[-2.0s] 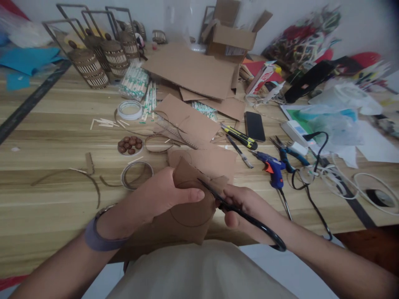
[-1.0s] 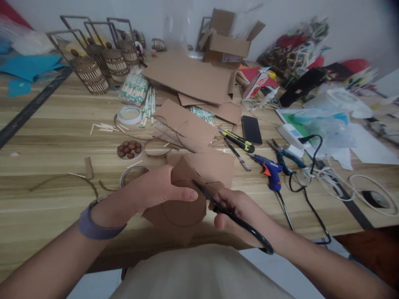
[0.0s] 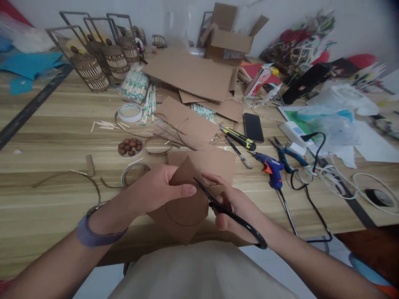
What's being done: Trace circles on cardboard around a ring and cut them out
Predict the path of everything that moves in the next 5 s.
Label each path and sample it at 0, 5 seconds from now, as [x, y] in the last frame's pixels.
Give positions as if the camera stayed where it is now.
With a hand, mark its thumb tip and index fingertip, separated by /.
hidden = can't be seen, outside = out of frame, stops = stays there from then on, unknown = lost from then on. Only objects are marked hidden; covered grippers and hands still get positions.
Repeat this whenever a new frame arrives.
black scissors: [218, 206] [214, 180]
cardboard piece with traced circle: [185, 203] [177, 171]
left hand: [198, 191]/[198, 192] [178, 169]/[179, 171]
right hand: [201, 221]/[197, 176] [198, 177]/[201, 176]

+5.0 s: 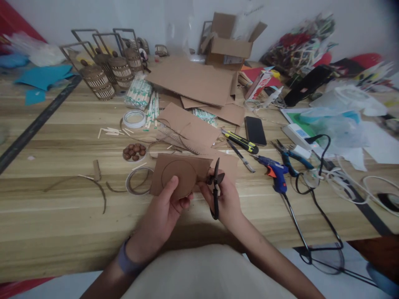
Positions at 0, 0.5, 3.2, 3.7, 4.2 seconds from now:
black scissors: [216, 184] [213, 210] [207, 202] [207, 201] [202, 198]
cardboard piece with traced circle: [179, 176] [166, 173] hidden hidden [174, 180]
left hand: [180, 174]/[181, 175] [172, 168]/[178, 171] unknown
right hand: [200, 182]/[203, 181] [210, 220]/[197, 215] [214, 202]/[201, 221] [212, 203]/[202, 219] [210, 206]/[190, 210]

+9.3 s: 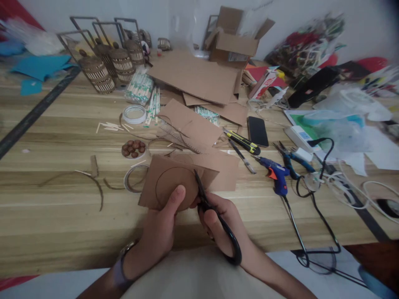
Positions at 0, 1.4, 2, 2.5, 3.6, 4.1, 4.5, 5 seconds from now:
left hand: [180, 184]/[177, 181] [181, 184]/[174, 186] [183, 191]/[174, 187] [181, 188]/[171, 183] [188, 180]/[178, 180] stops
right hand: [209, 212]/[191, 212] [207, 214]/[196, 184] [209, 219]/[198, 193] [205, 218]/[191, 185] unknown

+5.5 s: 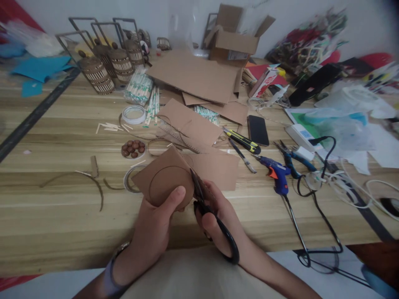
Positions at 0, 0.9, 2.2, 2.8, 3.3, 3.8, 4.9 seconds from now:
black scissors: [203, 207] [205, 208] [206, 209] [205, 208] [205, 208] [207, 208] [231, 183]
right hand: [205, 221]/[191, 184] [210, 224]/[188, 188] [205, 218]/[188, 196] [204, 222]/[192, 188] [206, 222]/[191, 186] [203, 220]/[190, 194] [203, 193]/[209, 175]

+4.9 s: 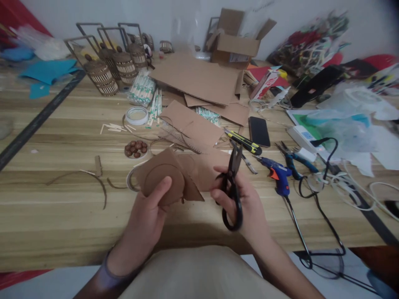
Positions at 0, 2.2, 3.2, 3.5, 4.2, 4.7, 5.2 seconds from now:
black scissors: [231, 183] [227, 186] [221, 212] [215, 207] [212, 206] [211, 208] [209, 209]
cardboard piece with traced circle: hidden [192, 188] [172, 181] [176, 183] [180, 188] [180, 190] [178, 192]
right hand: [204, 192]/[210, 175] [208, 186]/[217, 172] [222, 225]/[208, 220] [218, 215]/[202, 213] [219, 213]/[207, 220] [219, 217]/[208, 222] [217, 222]/[209, 225]

